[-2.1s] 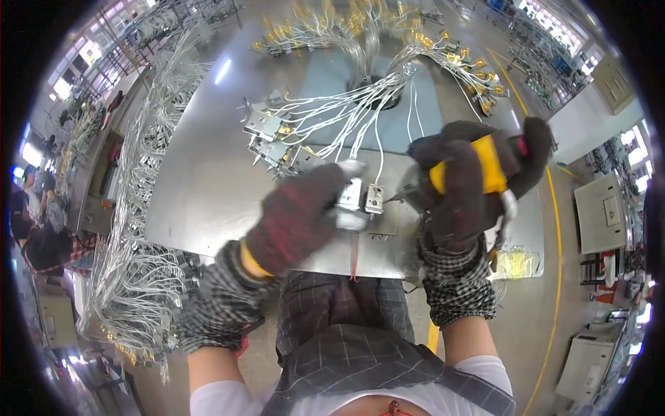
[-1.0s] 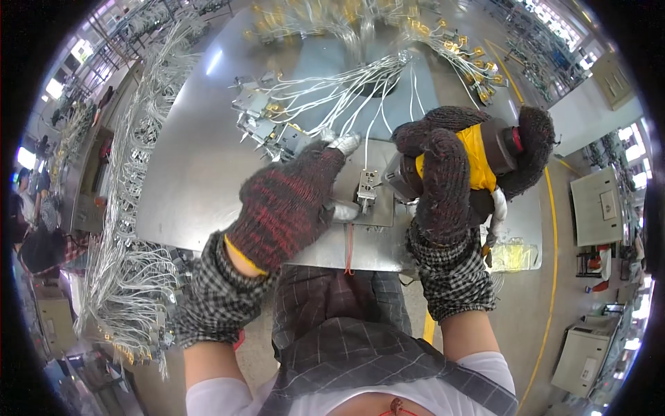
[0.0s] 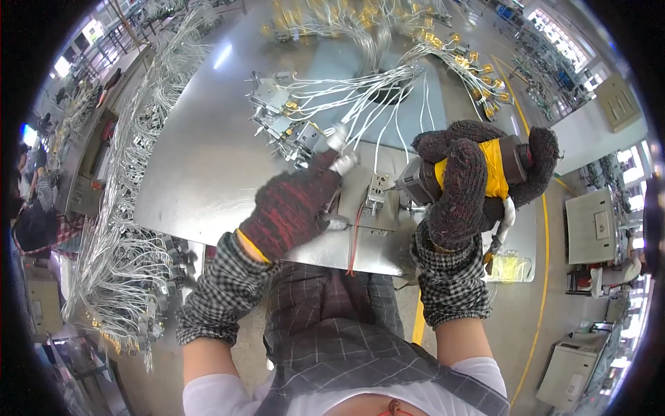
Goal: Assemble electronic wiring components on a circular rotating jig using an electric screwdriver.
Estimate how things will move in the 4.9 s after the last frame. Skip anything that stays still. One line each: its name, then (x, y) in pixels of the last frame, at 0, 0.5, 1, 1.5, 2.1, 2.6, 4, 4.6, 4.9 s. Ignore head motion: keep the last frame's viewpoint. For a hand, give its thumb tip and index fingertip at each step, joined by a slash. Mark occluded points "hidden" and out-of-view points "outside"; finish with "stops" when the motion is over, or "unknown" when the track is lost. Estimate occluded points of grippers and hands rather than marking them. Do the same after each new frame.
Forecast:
electric screwdriver wrapped in yellow tape: (464, 171) (472, 171) (502, 166) (504, 164) (486, 166) (470, 168) (461, 161) (500, 161) (483, 161)
metal thermostat with white lead: (330, 203) (335, 205) (341, 207) (324, 202) (378, 190) (378, 188) (374, 189) (415, 200) (413, 216)
metal thermostat with white lead: hidden hidden hidden hidden (347, 154) (347, 154) (329, 167) (391, 181) (378, 192)
left hand: (343, 222)/(361, 163) (327, 223)/(354, 196) (347, 225)/(362, 181) (333, 221)/(342, 175) (385, 213)/(389, 166) (376, 208)/(384, 171) (330, 173)/(335, 144) (392, 214)/(391, 157) (377, 212)/(383, 171)
right hand: (460, 142)/(543, 129) (465, 147)/(543, 133) (513, 147)/(562, 131) (529, 143)/(540, 123) (504, 149)/(542, 126) (458, 148)/(531, 127) (453, 141)/(519, 116) (506, 138)/(554, 123) (488, 141)/(539, 122)

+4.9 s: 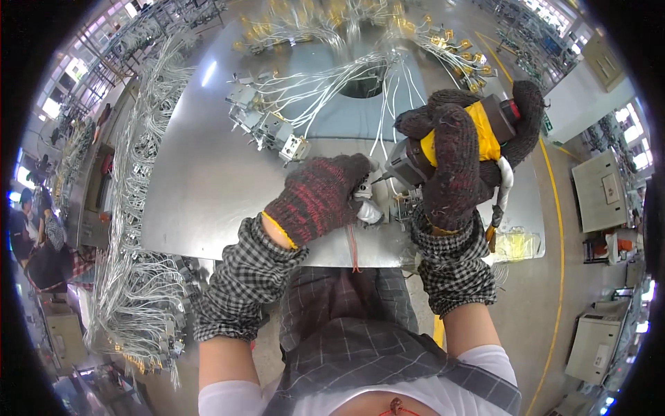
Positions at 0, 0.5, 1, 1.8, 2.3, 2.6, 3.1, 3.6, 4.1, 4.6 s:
electric screwdriver wrapped in yellow tape: (455, 138) (435, 141) (434, 147) (437, 147) (480, 141) (450, 143) (434, 142) (460, 140) (486, 140) (460, 146)
metal thermostat with white lead: (294, 149) (291, 148) (312, 134) (337, 182) (363, 175) (361, 186) (357, 183) (360, 191) (409, 188) (404, 193)
metal thermostat with white lead: hidden hidden hidden hidden hidden hidden (314, 181) (337, 183) (384, 178) (358, 184)
left hand: (367, 207)/(367, 166) (292, 156)/(298, 108) (309, 138)/(314, 111) (346, 199)/(345, 158) (380, 203)/(371, 152) (366, 205)/(361, 166) (314, 195)/(315, 162) (361, 208)/(348, 162) (381, 200)/(380, 156) (362, 203)/(363, 165)
right hand: (453, 116)/(512, 86) (400, 123)/(481, 77) (418, 124)/(492, 83) (410, 128)/(497, 88) (490, 114)/(542, 91) (434, 123)/(510, 84) (397, 132)/(479, 80) (466, 119)/(523, 83) (518, 121)/(523, 93) (469, 120)/(513, 87)

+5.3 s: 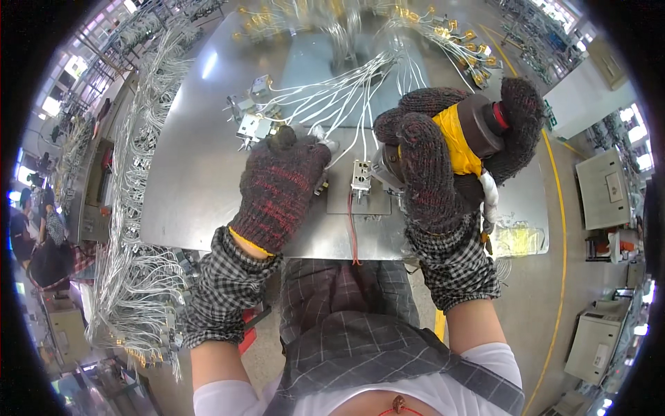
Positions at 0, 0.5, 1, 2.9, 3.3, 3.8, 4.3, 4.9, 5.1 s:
electric screwdriver wrapped in yellow tape: (445, 141) (452, 134) (499, 139) (387, 119) (401, 125) (482, 136) (464, 140) (451, 140) (439, 138)
metal thermostat with white lead: (362, 175) (362, 175) (421, 181) hidden hidden hidden hidden hidden hidden
metal thermostat with white lead: (318, 179) (329, 166) (389, 168) hidden hidden (386, 194) (398, 181) hidden hidden
metal thermostat with white lead: hidden hidden (279, 156) hidden hidden (344, 174) (360, 174) (364, 172) (366, 174)
left hand: (324, 183)/(331, 146) (356, 193)/(349, 142) (395, 197)/(388, 146) (300, 192)/(318, 162) (313, 194)/(324, 167) (365, 196)/(355, 148) (378, 201)/(372, 154) stops
right hand: (412, 126)/(501, 81) (455, 114)/(516, 69) (504, 119)/(543, 91) (354, 116)/(380, 96) (357, 131)/(412, 76) (449, 125)/(475, 82) (453, 112)/(534, 82) (433, 122)/(513, 77) (415, 117)/(501, 70)

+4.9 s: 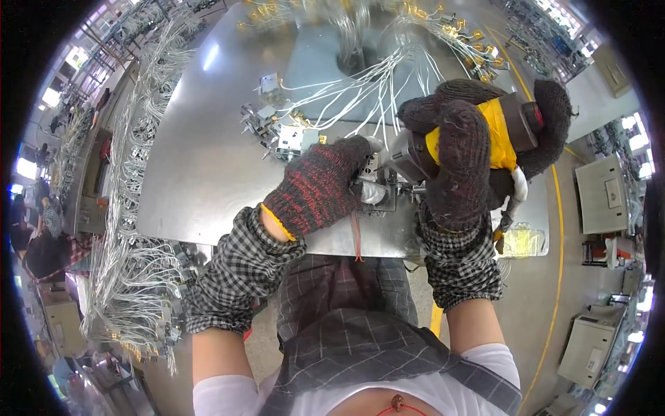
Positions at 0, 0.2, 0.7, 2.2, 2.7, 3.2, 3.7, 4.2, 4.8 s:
electric screwdriver wrapped in yellow tape: (468, 137) (455, 135) (451, 130) (472, 129) (458, 127) (507, 128) (456, 128) (453, 124) (497, 128)
metal thermostat with white lead: (370, 166) (372, 169) (387, 180) (387, 180) (387, 180) (387, 180) (387, 180) (387, 180) hidden
metal thermostat with white lead: hidden hidden (333, 174) (370, 170) (387, 180) (387, 180) (387, 180) (387, 180) (426, 178)
metal thermostat with white lead: hidden hidden hidden hidden (324, 165) (385, 160) (374, 168) (367, 169) (408, 175)
metal thermostat with white lead: hidden hidden hidden hidden hidden hidden hidden (298, 146) (371, 158)
left hand: (379, 193)/(372, 152) (381, 194)/(375, 151) (321, 167)/(318, 102) (358, 183)/(366, 148) (316, 176)/(335, 136) (390, 196)/(380, 134) (378, 198)/(367, 152) (280, 144)/(305, 111) (384, 187)/(376, 133)
right hand: (452, 118)/(530, 78) (431, 112)/(520, 71) (436, 111)/(497, 70) (460, 102)/(536, 76) (436, 116)/(519, 77) (506, 107)/(562, 86) (471, 106)/(513, 86) (421, 99)/(508, 64) (507, 101)/(557, 83)

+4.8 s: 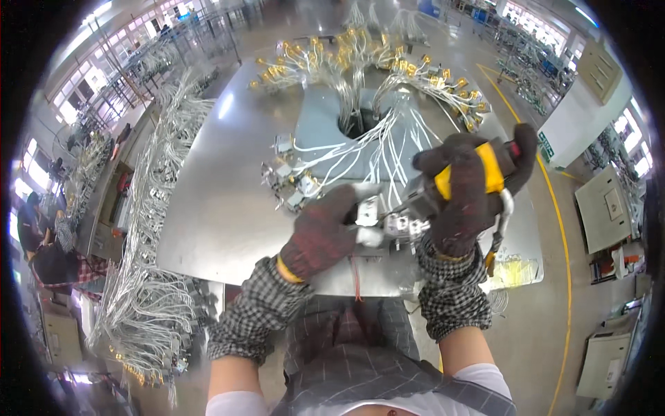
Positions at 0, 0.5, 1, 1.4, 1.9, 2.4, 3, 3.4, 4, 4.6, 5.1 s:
electric screwdriver wrapped in yellow tape: (463, 177) (453, 176) (425, 182) (426, 178) (428, 180) (451, 171) (442, 178) (420, 177) (423, 182) (474, 173) (444, 177)
metal thermostat with white lead: (396, 224) (385, 231) (385, 231) (385, 231) (385, 231) (385, 231) hidden hidden hidden hidden hidden
metal thermostat with white lead: (368, 211) (371, 219) (384, 230) (384, 230) (384, 230) (384, 230) (384, 230) (384, 230) (384, 230) hidden hidden
metal thermostat with white lead: hidden hidden (334, 221) (321, 218) (339, 213) (357, 213) (372, 220) (363, 221) stops
metal thermostat with white lead: (283, 144) (283, 144) (283, 144) (283, 144) (283, 144) (283, 144) (283, 144) (288, 151) (318, 184) (381, 215) (363, 217)
left hand: (380, 235)/(373, 189) (379, 242)/(372, 203) (336, 250)/(346, 195) (310, 225)/(322, 199) (332, 211)/(341, 189) (371, 236)/(363, 193) (373, 244)/(367, 206) (298, 159)/(287, 145) (332, 199)/(327, 164) (395, 241)/(386, 197) (381, 242)/(367, 204)
right hand: (466, 154)/(518, 123) (440, 159)/(499, 123) (378, 178)/(438, 127) (382, 176)/(446, 127) (390, 171)/(454, 126) (450, 150)/(498, 120) (407, 170)/(474, 124) (382, 171)/(419, 130) (386, 175)/(447, 130) (483, 149)/(521, 129) (432, 158)/(490, 126)

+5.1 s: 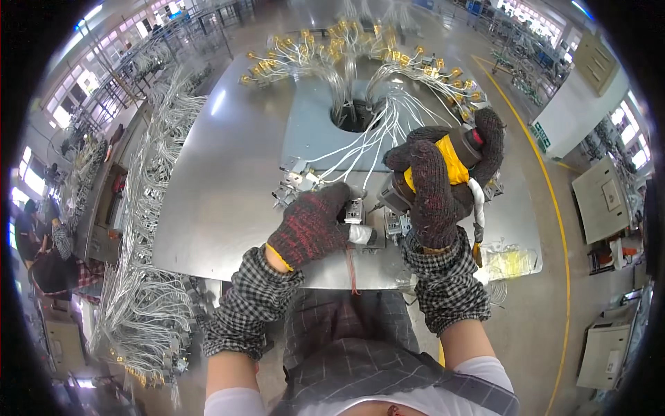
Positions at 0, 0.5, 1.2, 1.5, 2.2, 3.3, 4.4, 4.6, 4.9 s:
electric screwdriver wrapped in yellow tape: (436, 167) (420, 173) (420, 173) (423, 174) (462, 162) (423, 170) (436, 170) (426, 173) (418, 172)
metal thermostat with white lead: hidden hidden (297, 186) (323, 189) (366, 212) (379, 224) stops
metal thermostat with white lead: hidden hidden hidden hidden hidden (318, 215) (359, 217) (361, 214) (351, 215)
left hand: (374, 236)/(359, 198) (374, 240)/(362, 201) (301, 200)/(311, 165) (308, 186)/(322, 170) (375, 233)/(366, 192) (314, 235)/(321, 193) (367, 231)/(358, 198) (363, 236)/(358, 199) (310, 212)/(300, 172)
right hand: (423, 149)/(484, 115) (380, 168)/(444, 112) (396, 159)/(465, 110) (399, 157)/(466, 110) (458, 141)/(508, 107) (387, 163)/(457, 112) (424, 150)/(495, 105) (394, 159)/(460, 111) (385, 161)/(454, 114)

